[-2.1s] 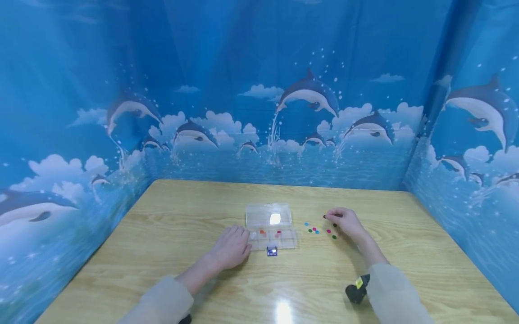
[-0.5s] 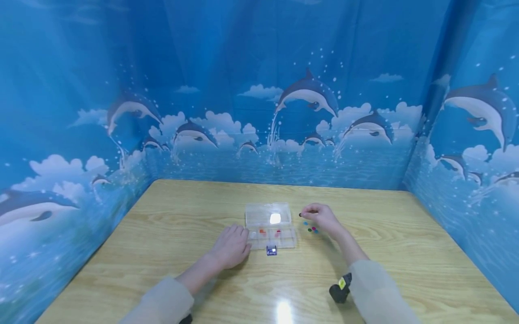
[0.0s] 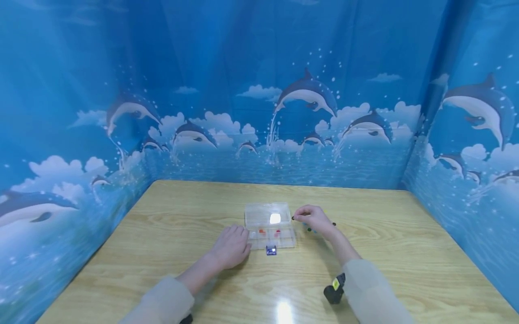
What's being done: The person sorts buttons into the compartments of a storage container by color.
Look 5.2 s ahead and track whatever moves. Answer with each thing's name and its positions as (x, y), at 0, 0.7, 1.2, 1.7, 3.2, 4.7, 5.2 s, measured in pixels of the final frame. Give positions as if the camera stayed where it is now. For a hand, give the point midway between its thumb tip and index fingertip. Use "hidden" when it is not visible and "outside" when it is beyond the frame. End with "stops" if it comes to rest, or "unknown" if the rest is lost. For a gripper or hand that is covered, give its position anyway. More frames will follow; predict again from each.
black button: (293, 218) (287, 224) (287, 234) stops
right hand: (293, 217) (287, 223) (291, 221) (305, 217) (337, 218) (334, 224) (333, 225)

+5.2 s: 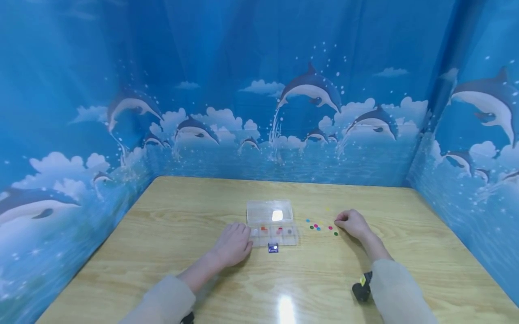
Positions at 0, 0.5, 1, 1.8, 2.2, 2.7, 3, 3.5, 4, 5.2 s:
black button: (335, 222) (335, 223) (335, 220) (328, 218) (321, 216) (312, 217) (307, 217) (298, 219) (292, 220) (286, 232)
right hand: (335, 223) (336, 225) (337, 222) (329, 218) (323, 217) (314, 216) (309, 217) (299, 219) (294, 220) (304, 214)

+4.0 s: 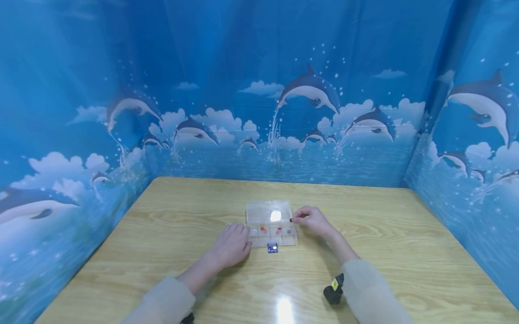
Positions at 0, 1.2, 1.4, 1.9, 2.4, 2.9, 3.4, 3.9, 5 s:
black button: (291, 220) (285, 231) stops
right hand: (293, 220) (303, 214) (309, 212) (320, 212) (330, 217) (330, 222) (329, 226) (329, 229) (332, 220)

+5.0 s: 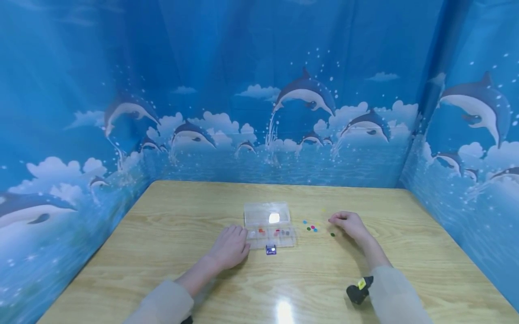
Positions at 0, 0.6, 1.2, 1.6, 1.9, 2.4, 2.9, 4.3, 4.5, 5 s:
pink button: (329, 221) (322, 215) (306, 213) (295, 214) (284, 216) (269, 222) (259, 227) (254, 242) stops
right hand: (330, 220) (323, 216) (307, 213) (295, 214) (285, 216) (270, 222) (259, 226) (254, 229) (257, 226) (267, 219)

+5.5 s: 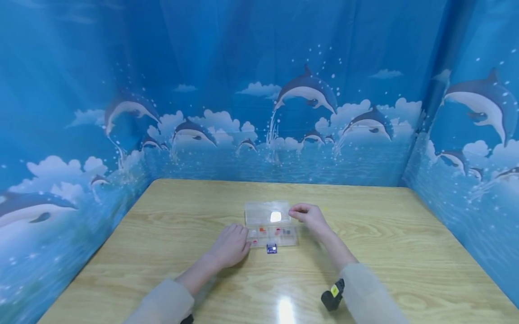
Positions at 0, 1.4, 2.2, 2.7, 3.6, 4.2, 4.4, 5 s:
pink button: (313, 226) (313, 226) (314, 227) (315, 227) (315, 226) (316, 222) (315, 220) (309, 215)
right hand: (289, 212) (317, 217) (314, 224) (314, 226) (315, 226) (317, 222) (317, 219) (311, 214)

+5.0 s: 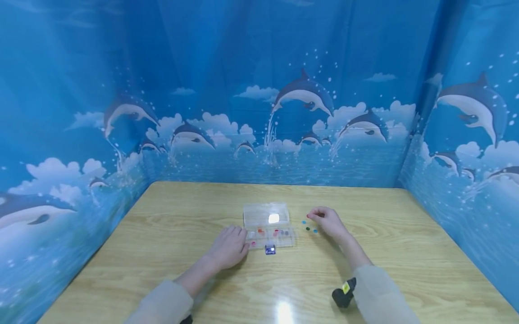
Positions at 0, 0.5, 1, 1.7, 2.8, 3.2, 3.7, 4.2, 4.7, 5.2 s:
pink button: (307, 216) (300, 215) (290, 215) (275, 218) (255, 225) (252, 229) (254, 240) stops
right hand: (309, 215) (300, 214) (290, 216) (275, 219) (254, 225) (252, 228) (252, 227) (260, 224) (277, 220) (298, 211)

